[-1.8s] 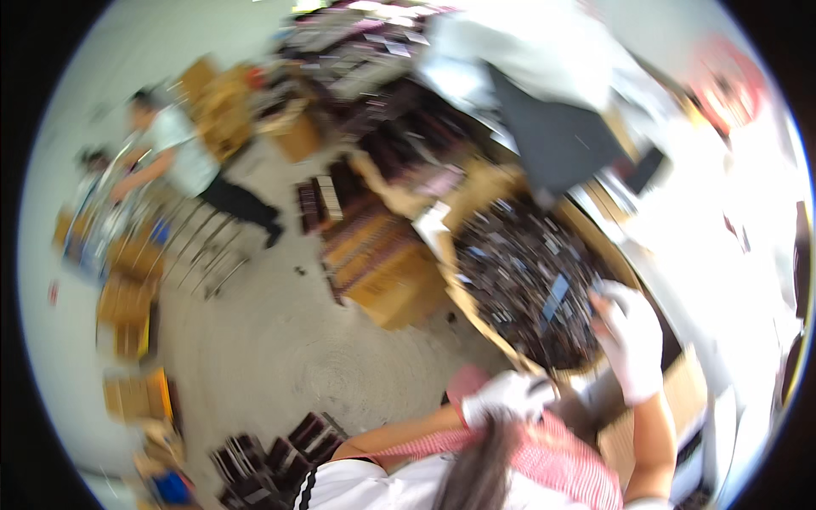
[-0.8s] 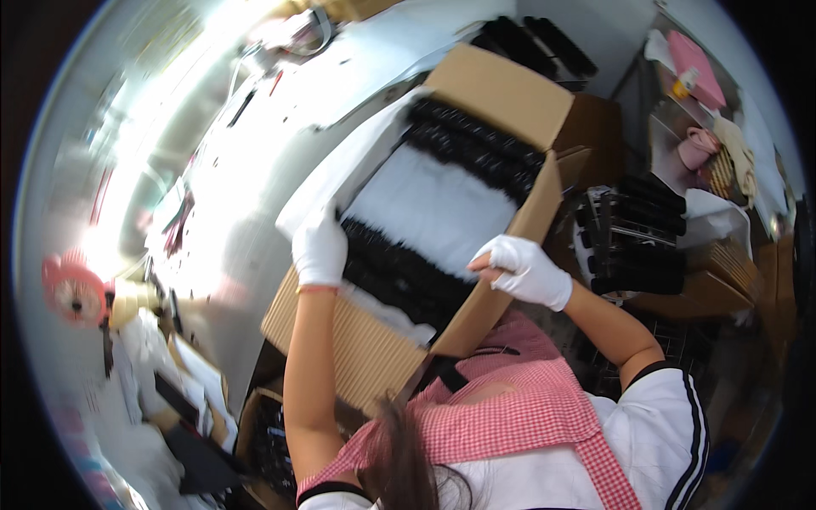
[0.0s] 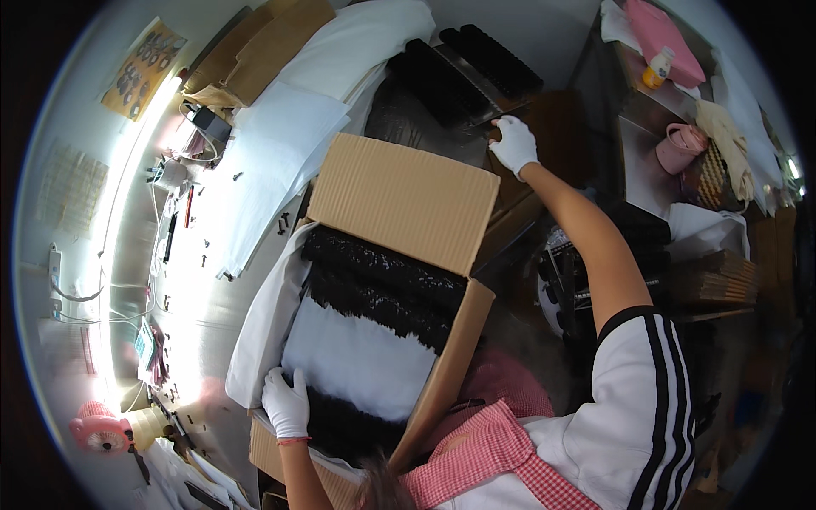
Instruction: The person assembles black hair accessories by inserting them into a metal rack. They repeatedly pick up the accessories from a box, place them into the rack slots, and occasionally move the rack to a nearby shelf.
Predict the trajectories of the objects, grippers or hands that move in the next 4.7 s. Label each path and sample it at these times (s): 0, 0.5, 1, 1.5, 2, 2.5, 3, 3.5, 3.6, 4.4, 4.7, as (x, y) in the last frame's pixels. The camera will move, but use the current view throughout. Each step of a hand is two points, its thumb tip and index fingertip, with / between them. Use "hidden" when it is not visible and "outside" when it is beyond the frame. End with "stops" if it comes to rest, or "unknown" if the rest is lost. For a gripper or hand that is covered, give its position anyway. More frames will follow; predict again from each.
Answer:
metal rack of dark lenses: (467, 76) (459, 76) (438, 13) (98, 314) (195, 466) (204, 475) (204, 459) (200, 428) stops
stack of dark lenses: hidden hidden hidden hidden hidden hidden hidden hidden hidden (211, 418) (260, 463)
left hand: (297, 372)/(281, 371) (289, 376)/(268, 364) (305, 381)/(291, 360) (157, 406)/(114, 403) outside/(184, 502) outside (238, 496)/(234, 483) (264, 444)/(245, 444) (258, 440)/(238, 440) (250, 441)/(236, 443) (240, 461)/(237, 445)
right hand: (495, 140)/(497, 124) (489, 112)/(493, 106) outside unknown

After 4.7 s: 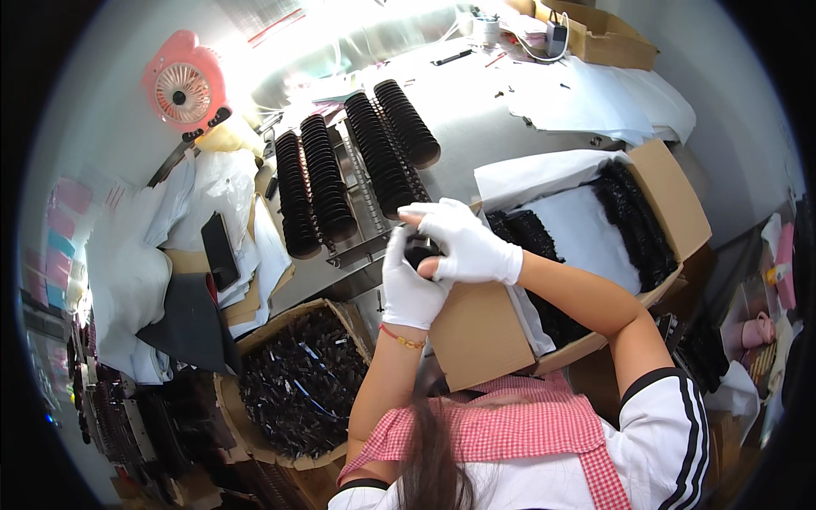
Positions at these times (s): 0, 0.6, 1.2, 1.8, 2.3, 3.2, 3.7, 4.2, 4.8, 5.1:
stack of dark lenses: (421, 255) (429, 222) (428, 233) (429, 228) (413, 230) (422, 236) (410, 234) (396, 246) (388, 276) (379, 294)
single dark oval lens: hidden hidden hidden hidden hidden hidden hidden (351, 237) (297, 284) (291, 287)
left hand: (400, 232)/(418, 217) (428, 223)/(428, 216) (402, 209)/(409, 196) (429, 228)/(426, 215) (424, 225)/(421, 210) (430, 234)/(427, 220) (425, 230)/(422, 216) (375, 248)/(361, 237) (312, 288)/(287, 282) (336, 280)/(362, 256)
right hand: (424, 247)/(415, 207) (428, 165)/(408, 139) (433, 218)/(407, 186) (414, 140)/(391, 119) (416, 138)/(390, 125) (396, 125)/(375, 109) (396, 116)/(375, 105) (392, 260)/(372, 244) (388, 280)/(358, 270) (377, 299)/(349, 268)

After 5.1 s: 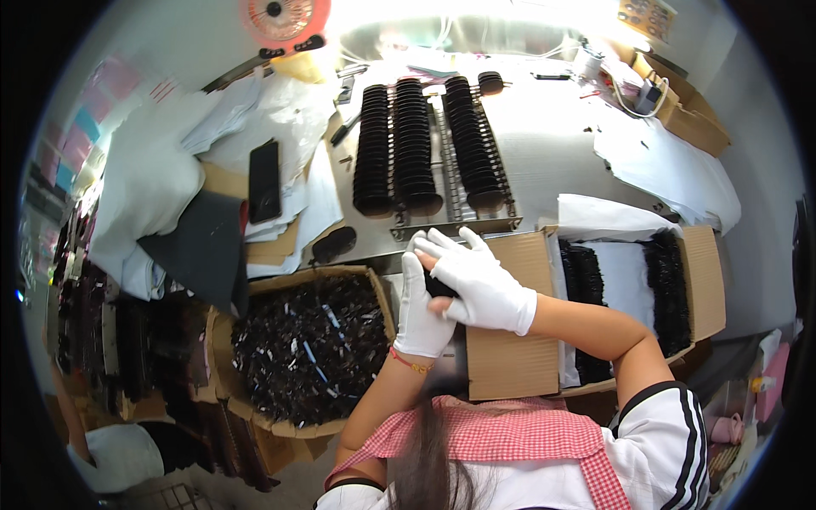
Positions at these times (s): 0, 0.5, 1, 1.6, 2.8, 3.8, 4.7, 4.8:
stack of dark lenses: (440, 283) (480, 243) (480, 246) (536, 262) (698, 284) (650, 233) (643, 237) (642, 236)
left hand: (399, 254)/(429, 238) (494, 240)/(486, 220) (494, 246)/(489, 222) (528, 236)/(540, 221) (631, 240)/(638, 236) (643, 243)/(632, 233) (647, 246)/(623, 234) (646, 244)/(620, 233)
right hand: (438, 288)/(421, 247) (484, 97)/(486, 80) (480, 108)/(472, 93) (525, 283)/(537, 236) (710, 285)/(691, 269) (659, 241)/(660, 216) (654, 239)/(652, 233) (654, 239)/(652, 233)

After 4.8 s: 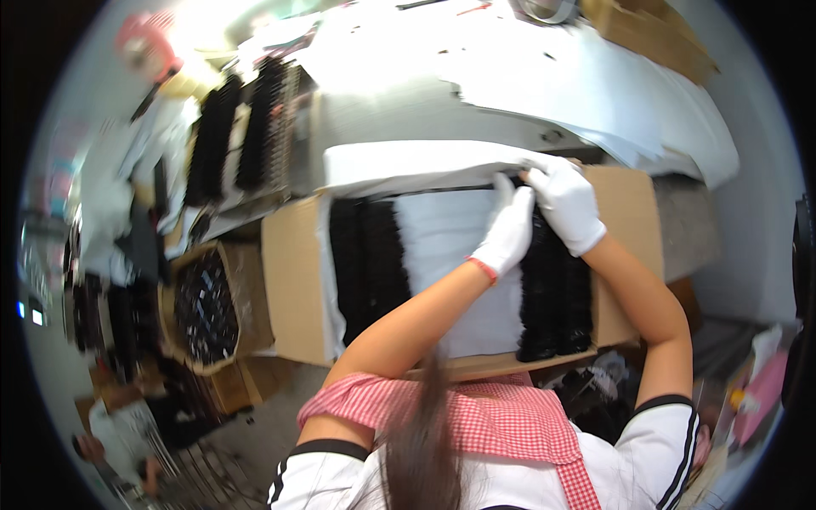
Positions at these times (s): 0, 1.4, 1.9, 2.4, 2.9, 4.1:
stack of dark lenses: hidden (236, 171) (233, 183) (220, 243) (277, 201) hidden
left hand: (525, 191)/(499, 175) (251, 204)/(249, 192) (254, 204)/(253, 191) (202, 224)/(217, 209) (273, 201)/(278, 190) (289, 188)/(299, 182)
right hand: (535, 184)/(531, 175) (231, 187)/(239, 155) (240, 190)/(222, 168) (218, 257)/(206, 218) (239, 156)/(232, 132) (266, 98)/(262, 80)

